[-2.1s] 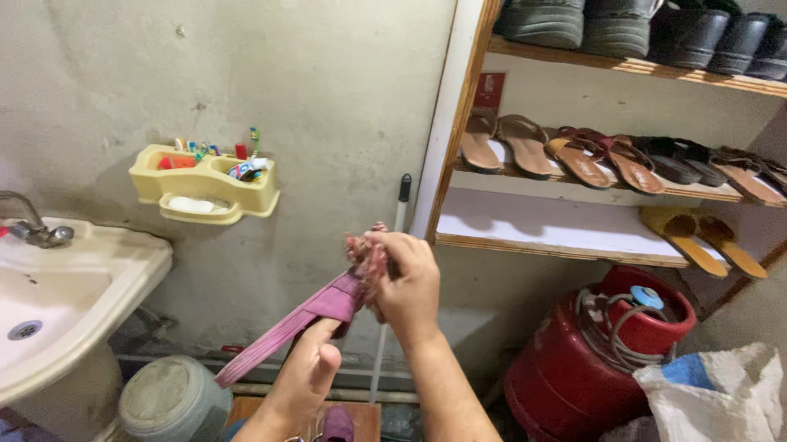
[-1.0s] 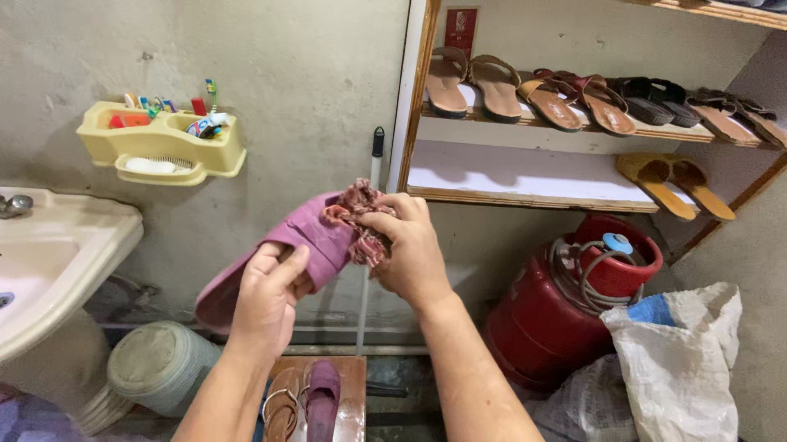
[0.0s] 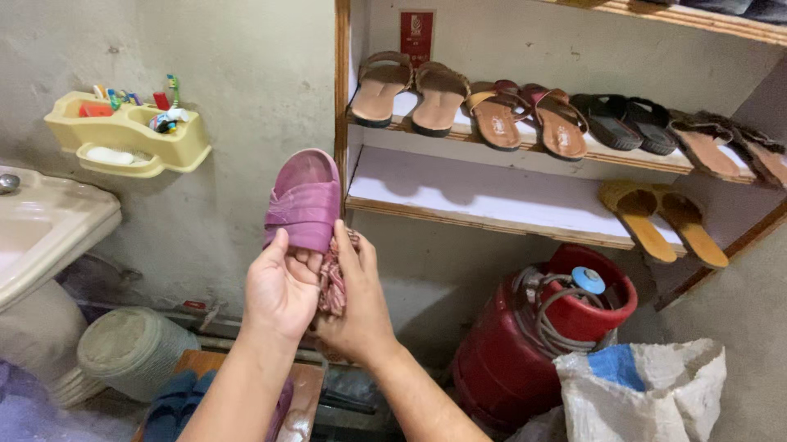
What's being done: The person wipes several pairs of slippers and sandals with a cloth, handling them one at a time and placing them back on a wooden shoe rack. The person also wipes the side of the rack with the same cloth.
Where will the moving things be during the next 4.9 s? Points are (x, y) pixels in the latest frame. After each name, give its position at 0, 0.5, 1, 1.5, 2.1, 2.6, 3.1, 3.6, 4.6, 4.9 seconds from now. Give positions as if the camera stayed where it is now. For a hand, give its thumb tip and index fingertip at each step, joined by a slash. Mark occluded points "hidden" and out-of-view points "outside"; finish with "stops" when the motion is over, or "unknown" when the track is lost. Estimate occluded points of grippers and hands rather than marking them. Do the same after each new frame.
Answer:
red and white patterned cloth: (334, 276) (433, 259) (402, 259) (352, 253) (327, 253) (393, 251) (361, 283) (412, 275) (482, 303) (489, 342)
purple slide slipper: (305, 227) (396, 227) (347, 271) (333, 278) (316, 270) (340, 268) (348, 255) (361, 277) (422, 277) (453, 252)
left hand: (276, 229)/(293, 217) (394, 245)/(406, 244) (325, 234)/(318, 235) (286, 243)/(294, 250) (305, 242)/(300, 231) (292, 232)/(292, 233) (292, 232)/(304, 236) (346, 251)/(333, 243) (434, 269)/(433, 241) (462, 212)/(456, 198)
right hand: (320, 301)/(345, 225) (429, 258)/(433, 210) (388, 253)/(411, 224) (325, 290)/(312, 268) (343, 281)/(331, 235) (392, 270)/(411, 227) (359, 298)/(365, 252) (428, 296)/(421, 244) (492, 284)/(496, 273) (490, 320)/(499, 304)

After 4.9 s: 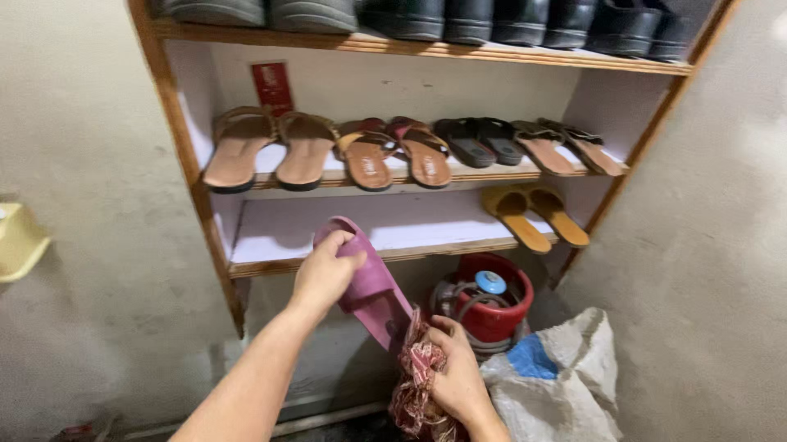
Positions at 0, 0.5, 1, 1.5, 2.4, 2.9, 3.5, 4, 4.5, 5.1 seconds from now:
red and white patterned cloth: (418, 383) (467, 328) (448, 263) (447, 268) (204, 423) outside outside (203, 439) (110, 368) (122, 305)
purple slide slipper: (371, 289) (446, 258) (435, 219) stops
purple slide slipper: outside outside outside outside outside outside outside outside (113, 426) (88, 330)
left hand: (363, 257)/(355, 242) (427, 235)/(427, 218) (425, 271)/(432, 244) (415, 278)/(426, 250) (194, 413)/(197, 401) outside outside outside (103, 412)/(145, 385) outside/(88, 317)
right hand: (414, 359)/(419, 340) (478, 308)/(477, 302) (458, 252)/(457, 241) (459, 252)/(463, 241) (192, 399)/(199, 380) outside/(212, 423) outside/(227, 436) (205, 422)/(219, 403) (104, 391)/(93, 365) (125, 345)/(115, 314)

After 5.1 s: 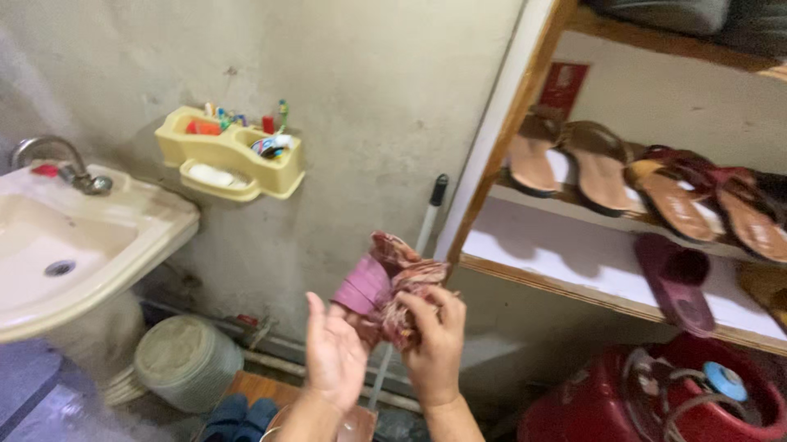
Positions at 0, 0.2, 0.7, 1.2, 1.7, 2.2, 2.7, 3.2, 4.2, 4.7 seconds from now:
red and white patterned cloth: (406, 285) (452, 308) (418, 336) (496, 296) (514, 339) (465, 346) (485, 315) (447, 362) (467, 358) (444, 354)
purple slide slipper: (365, 292) (380, 282) (380, 278) (387, 334) (373, 306) (368, 324) (380, 343) (395, 337) (415, 357) (384, 329)
left hand: (308, 294)/(365, 279) (325, 284)/(367, 268) (342, 278)/(371, 271) (431, 337)/(447, 317) (425, 338)/(422, 322) (420, 363)/(420, 345) (410, 332)/(423, 313) (390, 314)/(412, 306) (429, 330)/(407, 331) (362, 292)/(359, 305)
right hand: (395, 320)/(405, 293) (450, 297)/(466, 267) (410, 337)/(422, 306) (472, 312)/(484, 276) (506, 348)/(513, 307) (469, 373)/(462, 340) (490, 379)/(474, 321) (442, 409)/(459, 319) (466, 370)/(483, 332) (447, 403)/(441, 344)

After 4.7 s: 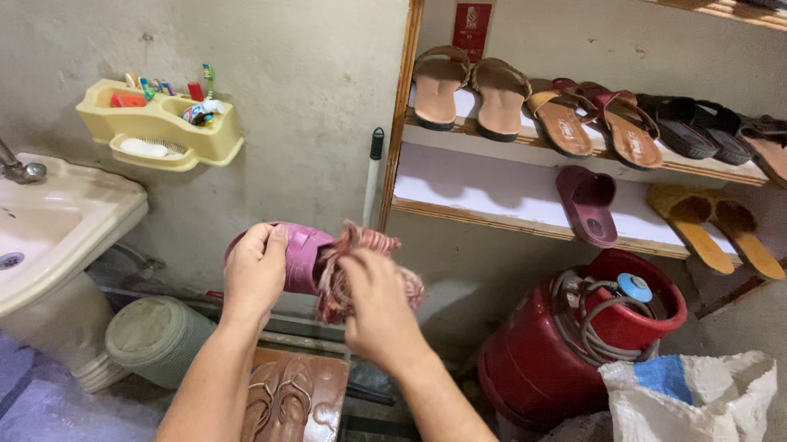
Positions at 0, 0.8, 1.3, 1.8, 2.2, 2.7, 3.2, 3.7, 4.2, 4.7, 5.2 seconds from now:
red and white patterned cloth: (350, 268) (387, 270) (329, 273) (356, 272) (392, 285) (493, 315) (622, 301) (674, 251) (618, 207) (618, 206) (643, 242)
purple slide slipper: (588, 205) (588, 205) (588, 205) (588, 205) (588, 205) (588, 205) (588, 205) (597, 212) (578, 224) (579, 220) (583, 207)
purple slide slipper: (310, 262) (286, 253) (290, 260) (298, 253) (351, 259) (475, 250) (638, 257) (697, 229) (665, 240) (659, 233) (660, 219)
left hand: (281, 230)/(283, 243) (249, 221)/(254, 240) (294, 247)/(279, 245) (274, 231)/(268, 228) (316, 238)/(318, 246) (437, 232)/(432, 229) (643, 241)/(621, 217) (622, 226)/(616, 200) (602, 232)/(593, 204) (621, 248)/(595, 204) (611, 230)/(600, 203)
right hand: (359, 308)/(344, 258) (383, 295)/(379, 260) (323, 308)/(341, 245) (351, 289)/(378, 239) (377, 302)/(425, 264) (487, 314)/(514, 291) (618, 300)/(646, 273) (681, 245)/(698, 232) (628, 214)/(638, 212) (630, 204)/(643, 203) (646, 239)/(659, 225)

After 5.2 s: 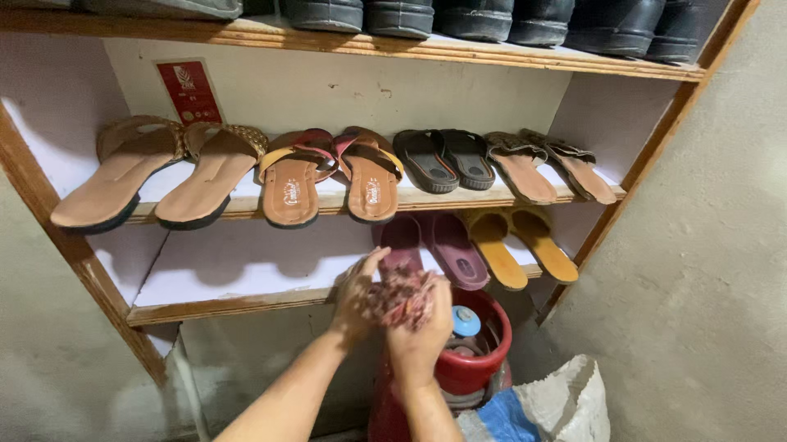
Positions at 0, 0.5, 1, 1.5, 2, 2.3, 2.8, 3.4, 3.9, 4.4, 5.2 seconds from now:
red and white patterned cloth: (400, 298) (255, 352) outside outside outside outside outside outside outside outside outside
left hand: (397, 275)/(386, 246) (242, 369)/(272, 363) outside outside outside outside outside outside outside outside outside
right hand: (402, 293)/(410, 274) (233, 344)/(270, 316) outside outside outside outside outside outside outside outside outside

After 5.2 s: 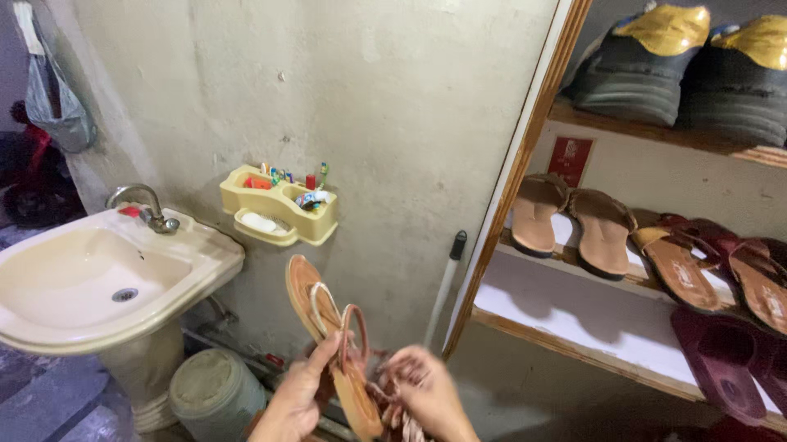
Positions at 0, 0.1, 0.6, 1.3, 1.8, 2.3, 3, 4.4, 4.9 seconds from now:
red and white patterned cloth: (400, 393) (407, 392) (364, 400) (418, 353) (399, 341) (422, 313) (430, 334) (386, 360) (394, 372)
tan sandal with thin white straps: (334, 346) (327, 346) (322, 321) (379, 359) (377, 376) (375, 383) (370, 387) (380, 363) (390, 367)
left hand: (332, 336)/(344, 336) (338, 339)/(333, 337) (323, 326)/(335, 317) (373, 356)/(391, 358) (386, 367)/(389, 353) (373, 373)/(391, 376) (366, 360)/(388, 369) (354, 345)/(391, 359) (362, 343)/(399, 356)
right hand: (388, 375)/(391, 358) (395, 363)/(399, 342) (385, 414)/(370, 378) (420, 373)/(406, 334) (423, 369)/(395, 339) (438, 357)/(415, 306) (459, 362)/(434, 343) (434, 387)/(415, 332) (422, 372)/(414, 328)

